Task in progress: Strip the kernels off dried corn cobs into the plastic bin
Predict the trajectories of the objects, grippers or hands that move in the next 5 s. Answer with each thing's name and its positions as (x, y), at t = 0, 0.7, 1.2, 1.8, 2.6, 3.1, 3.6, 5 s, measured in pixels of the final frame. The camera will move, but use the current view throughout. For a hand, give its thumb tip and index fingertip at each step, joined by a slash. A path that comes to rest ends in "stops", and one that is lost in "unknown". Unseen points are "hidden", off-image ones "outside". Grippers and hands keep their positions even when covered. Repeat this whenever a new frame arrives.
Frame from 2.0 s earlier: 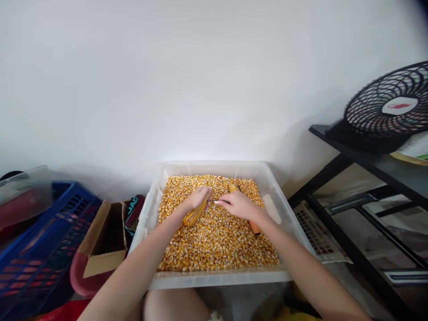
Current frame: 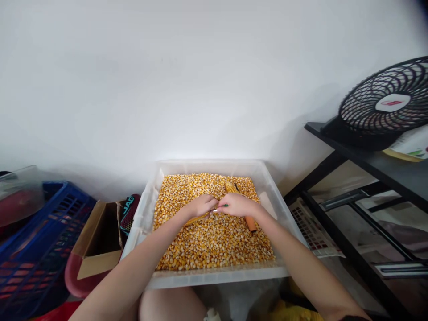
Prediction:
dried yellow corn cob: (197, 216) (192, 196) (212, 190) (212, 191) (195, 202) (195, 204) (196, 206) (196, 209)
small green-handled screwdriver: (215, 210) (210, 208) (222, 182) (216, 187) (209, 195) (209, 195) (210, 198) (210, 202)
left hand: (216, 203)/(212, 213) (183, 173)/(187, 180) (195, 182)/(201, 180) (209, 182)/(213, 188) (199, 180)/(202, 186) (200, 183)/(203, 191) (203, 186)/(204, 194) (204, 190)/(202, 197)
right hand: (217, 212)/(223, 217) (210, 207)/(217, 213) (215, 184)/(214, 188) (208, 201)/(215, 193) (211, 196)/(214, 201) (211, 196)/(215, 206) (212, 198)/(217, 206) (211, 204)/(214, 211)

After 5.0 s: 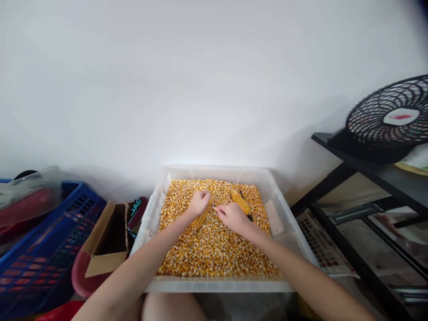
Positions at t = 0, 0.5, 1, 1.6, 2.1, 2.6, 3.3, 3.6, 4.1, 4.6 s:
dried yellow corn cob: (201, 214) (201, 214) (201, 215) (198, 211) (199, 212) (199, 214) (202, 215) (200, 214) (207, 225) (202, 212)
right hand: (216, 210)/(219, 217) (217, 209)/(218, 214) (215, 205)/(218, 210) (216, 204)/(220, 213) (213, 206)/(215, 212) (212, 207)/(214, 211) (218, 214)/(222, 220) (217, 206)/(220, 213) (227, 223)/(231, 227) (220, 209)/(225, 215)

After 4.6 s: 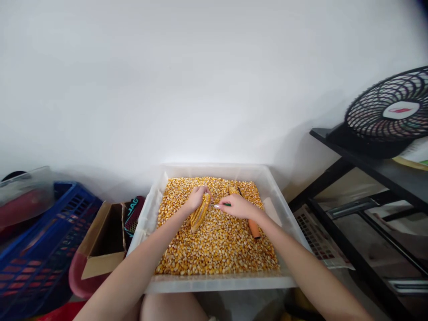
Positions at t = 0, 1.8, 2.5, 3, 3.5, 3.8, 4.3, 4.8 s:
dried yellow corn cob: (200, 211) (192, 197) (195, 185) (199, 175) (210, 189) (198, 187) (203, 189) (204, 189)
left hand: (205, 188)/(211, 198) (180, 178)/(187, 178) unknown
right hand: (218, 207)/(223, 214) (214, 205)/(217, 211) (207, 182)/(202, 179) (214, 169)/(215, 171) (223, 174)/(212, 174) (198, 206)/(202, 175) (198, 205)/(205, 181) (201, 203)/(201, 182)

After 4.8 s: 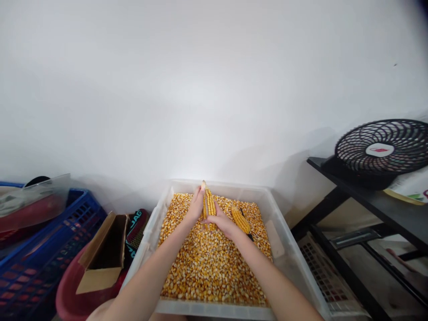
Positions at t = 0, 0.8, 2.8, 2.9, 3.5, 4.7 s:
dried yellow corn cob: (209, 206) (210, 209) (217, 214) (218, 214) (219, 212) (212, 211)
left hand: (204, 188)/(208, 190) (210, 192)/(209, 190) (217, 199)/(223, 199) (218, 199)/(223, 199) (216, 198)/(222, 196) (210, 197)/(220, 199)
right hand: (206, 219)/(207, 199) (211, 209)/(207, 198) (221, 197)/(221, 191) (222, 197)/(221, 191) (220, 196)/(223, 186) (210, 204)/(221, 188)

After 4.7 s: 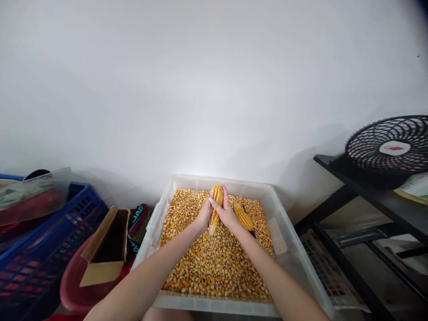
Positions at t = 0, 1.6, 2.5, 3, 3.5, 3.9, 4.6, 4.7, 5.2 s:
dried yellow corn cob: (216, 208) (203, 203) (202, 205) (202, 204) (206, 208) (212, 217) (212, 220) stops
left hand: (214, 193)/(224, 196) (207, 190)/(205, 190) (202, 187)/(202, 190) (203, 185)/(207, 192) (205, 185)/(211, 191) (213, 191)/(215, 198) (212, 195)/(215, 201) stops
right hand: (214, 200)/(224, 184) (207, 207)/(206, 196) (205, 206)/(199, 204) (200, 215)/(197, 210) (210, 201)/(207, 197) (213, 201)/(208, 197) (214, 201)/(207, 199) stops

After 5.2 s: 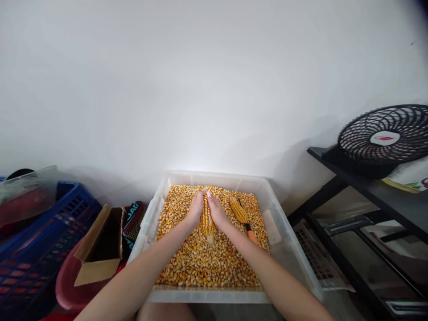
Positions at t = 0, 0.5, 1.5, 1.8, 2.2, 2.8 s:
dried yellow corn cob: (207, 216) (208, 215) (208, 214) (207, 214) (209, 217) (200, 205)
left hand: (205, 191)/(209, 196) (208, 193)/(209, 198) (207, 193)/(207, 199) (206, 193)/(207, 197) (208, 195)/(208, 202) (194, 184)/(199, 189)

